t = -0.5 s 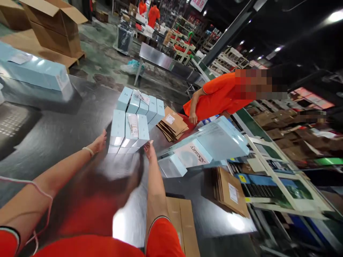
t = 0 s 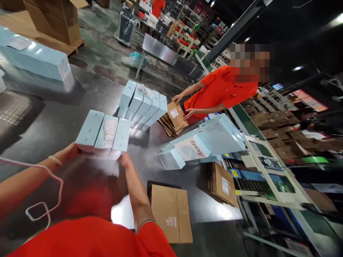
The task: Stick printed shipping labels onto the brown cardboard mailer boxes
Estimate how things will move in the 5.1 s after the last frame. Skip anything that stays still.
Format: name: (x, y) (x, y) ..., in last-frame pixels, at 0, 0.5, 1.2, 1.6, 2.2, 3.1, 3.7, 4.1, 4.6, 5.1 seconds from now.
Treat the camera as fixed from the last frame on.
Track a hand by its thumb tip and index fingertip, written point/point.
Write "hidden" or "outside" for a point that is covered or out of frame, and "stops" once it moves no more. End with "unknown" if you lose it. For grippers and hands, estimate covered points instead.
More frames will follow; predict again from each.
stack of light blue boxes: (103, 136) (45, 157) stops
long printed shipping label sheet: (109, 131) (76, 142) (75, 140) (79, 143) (79, 140) (80, 162) (86, 179) (67, 199) (37, 226) (50, 171)
right hand: (122, 139)/(118, 144) (102, 149)/(108, 142) (67, 134)/(61, 131) (74, 138)/(69, 139) (82, 139)/(73, 133) (88, 165)/(77, 167) (88, 185)/(79, 185) (67, 219)/(53, 222) (41, 246)/outside (46, 188)/(37, 181)

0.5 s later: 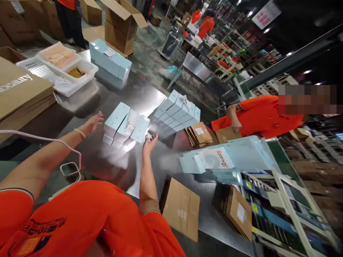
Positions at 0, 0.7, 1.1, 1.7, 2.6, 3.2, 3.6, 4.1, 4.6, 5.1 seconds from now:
long printed shipping label sheet: (130, 124) (134, 122) (133, 124) (133, 123) (131, 138) (137, 149) (131, 153) (124, 158) (120, 135) (70, 132)
right hand: (146, 134)/(149, 131) (137, 115)/(133, 112) (135, 120)/(132, 119) (139, 122)/(135, 116) (140, 140)/(133, 139) (143, 151)/(138, 148) (137, 162)/(132, 159) (132, 165)/(126, 161) (122, 142)/(119, 136) (76, 123)/(74, 112)

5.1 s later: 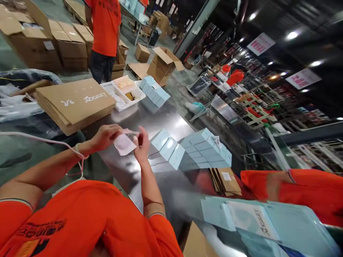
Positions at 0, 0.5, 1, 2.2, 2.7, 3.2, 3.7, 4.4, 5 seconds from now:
long printed shipping label sheet: (125, 142) (92, 114) (94, 102) (107, 129) (117, 138) (118, 138) (122, 145) (128, 136) (127, 138)
left hand: (121, 132)/(122, 135) (89, 117)/(90, 120) (96, 102)/(95, 102) unknown
right hand: (135, 137)/(136, 128) (143, 91)/(141, 89) (135, 97)/(134, 97) (107, 143)/(114, 140) (128, 146)/(131, 147) unknown

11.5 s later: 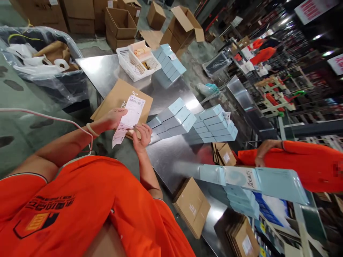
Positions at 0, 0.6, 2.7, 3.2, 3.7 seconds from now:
long printed shipping label sheet: (129, 119) (129, 121) (99, 140) (104, 128) (106, 115)
left hand: (130, 111)/(132, 115) (128, 113)/(133, 116) (93, 145)/(97, 145) (104, 138)/(106, 134) (108, 112)/(109, 108)
right hand: (132, 130)/(133, 129) (126, 129)/(127, 125) (130, 121)/(127, 117) (123, 128)/(122, 119) (129, 112)/(126, 105)

